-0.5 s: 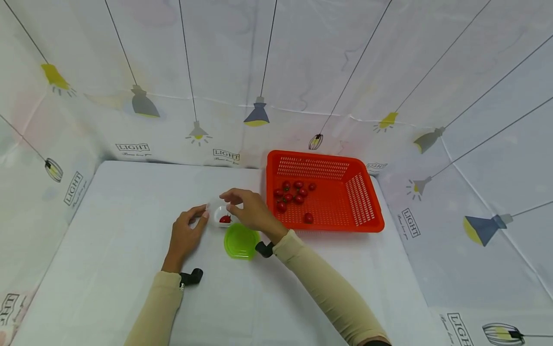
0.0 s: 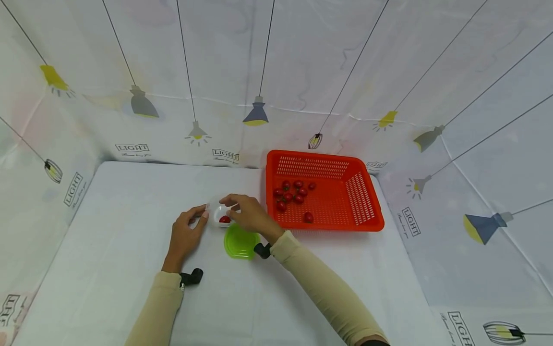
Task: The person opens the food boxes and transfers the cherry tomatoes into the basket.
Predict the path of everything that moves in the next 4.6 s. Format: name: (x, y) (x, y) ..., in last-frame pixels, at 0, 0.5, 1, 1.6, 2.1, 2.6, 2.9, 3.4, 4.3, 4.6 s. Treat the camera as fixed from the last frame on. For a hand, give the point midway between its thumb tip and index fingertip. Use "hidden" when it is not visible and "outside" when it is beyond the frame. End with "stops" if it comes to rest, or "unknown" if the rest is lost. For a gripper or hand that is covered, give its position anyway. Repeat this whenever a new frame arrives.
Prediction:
red cherry tomato: (225, 219) (225, 219) (218, 218) (214, 215) (213, 210) (216, 206) (219, 203) (224, 197) (257, 182) (268, 181)
right hand: (231, 208) (229, 211) (226, 216) (221, 215) (218, 211) (222, 205) (226, 203) (231, 196) (263, 182) (273, 180)

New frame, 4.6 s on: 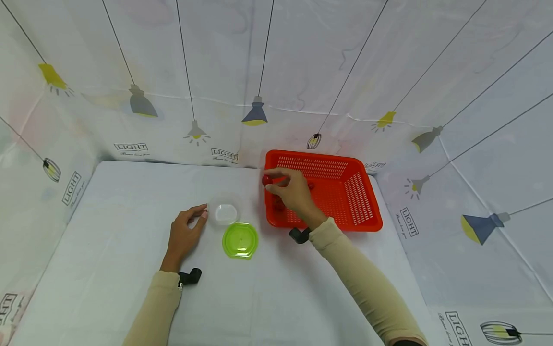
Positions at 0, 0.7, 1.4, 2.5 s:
red cherry tomato: (267, 181) (288, 180) (306, 182) (313, 195)
right hand: (272, 180) (296, 179) (312, 182) (318, 191)

